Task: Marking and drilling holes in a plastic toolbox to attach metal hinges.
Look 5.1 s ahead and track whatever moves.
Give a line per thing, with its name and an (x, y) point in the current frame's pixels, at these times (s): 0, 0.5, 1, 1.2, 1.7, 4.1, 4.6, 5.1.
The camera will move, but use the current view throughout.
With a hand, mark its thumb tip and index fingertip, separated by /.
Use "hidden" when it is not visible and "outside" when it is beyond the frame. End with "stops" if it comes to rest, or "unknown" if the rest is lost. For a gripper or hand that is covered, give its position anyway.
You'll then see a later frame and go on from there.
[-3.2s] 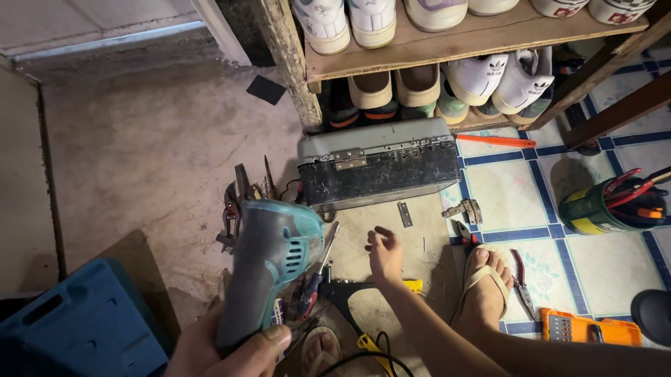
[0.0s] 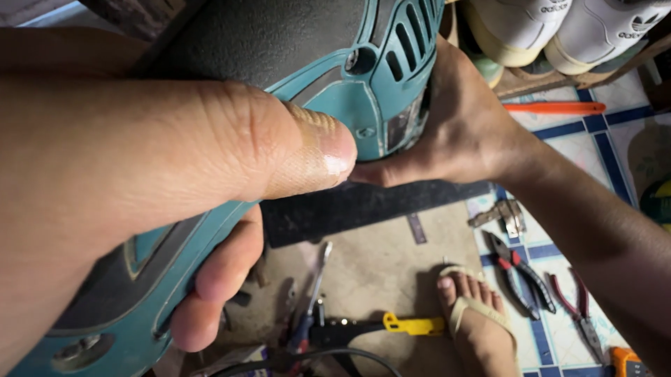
teal and black corded drill: (294, 68) (303, 67) (304, 72) (314, 66) (321, 66) (321, 107) (316, 100) (330, 91)
right hand: (367, 183)/(365, 46) (369, 185)/(370, 51) (366, 184)/(369, 50) (367, 184)/(370, 56) (371, 184)/(373, 54) (375, 185)/(377, 65) (372, 185)/(374, 56) (374, 186)/(378, 49)

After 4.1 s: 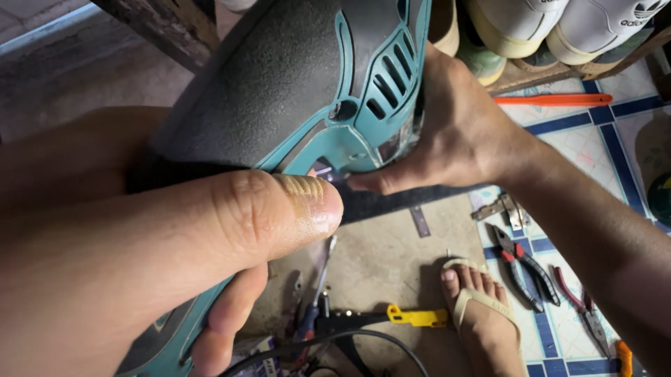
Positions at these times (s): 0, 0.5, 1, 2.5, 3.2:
teal and black corded drill: (299, 115) (292, 108) (298, 101) (358, 127) (420, 89)
right hand: (365, 192)/(354, 65) (361, 192)/(349, 56) (363, 193)/(352, 48) (375, 237)/(430, 30) (394, 164)/(383, 133)

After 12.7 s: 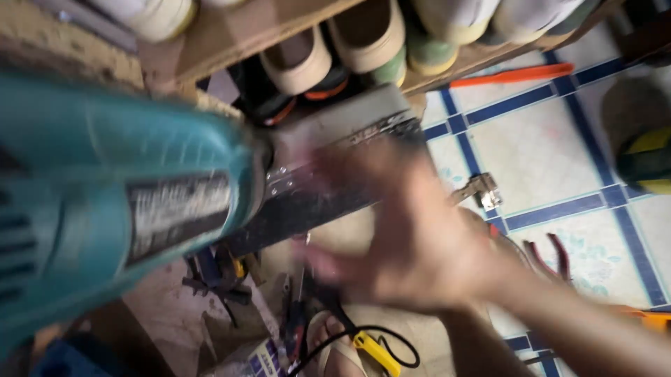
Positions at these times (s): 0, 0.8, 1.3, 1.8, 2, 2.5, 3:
teal and black corded drill: hidden (168, 199) (195, 203) (159, 217) (174, 209) (169, 208) (186, 204)
right hand: (299, 262)/(294, 169) (254, 231)/(167, 65) (268, 234)/(166, 90) (270, 238)/(166, 92) (272, 238)/(172, 93) (275, 231)/(186, 82) (272, 234)/(187, 91)

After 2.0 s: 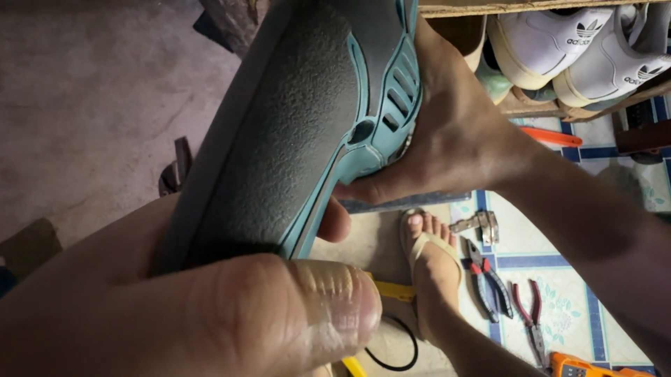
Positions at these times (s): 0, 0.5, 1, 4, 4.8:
teal and black corded drill: (304, 136) (300, 134) (309, 137) (265, 89) (292, 80)
left hand: (309, 353)/(305, 296) (317, 302)/(300, 277) (329, 289)/(278, 319) (190, 150)/(246, 174) (220, 138)/(273, 163)
right hand: (350, 198)/(340, 18) (349, 194)/(348, 13) (347, 196)/(337, 24) (407, 215)/(459, 156) (407, 214)/(460, 155)

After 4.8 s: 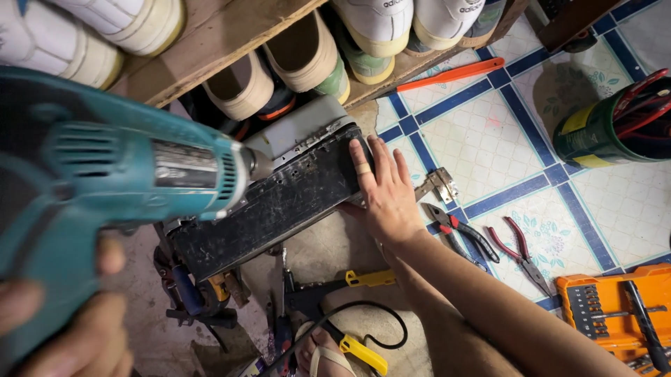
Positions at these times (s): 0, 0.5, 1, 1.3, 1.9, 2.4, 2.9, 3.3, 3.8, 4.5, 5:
teal and black corded drill: (94, 183) (66, 215) (25, 262) outside outside (36, 292) (79, 260) (78, 256) (86, 249) (76, 254) (68, 256)
right hand: (341, 212)/(355, 139) (344, 210)/(360, 140) (241, 259)/(189, 100) (157, 290)/(35, 106) (166, 288)/(14, 141) (180, 275)/(72, 140) (200, 252)/(128, 130) (203, 253)/(119, 130) (200, 248)/(122, 138) (183, 251)/(129, 150) (183, 250)/(117, 140)

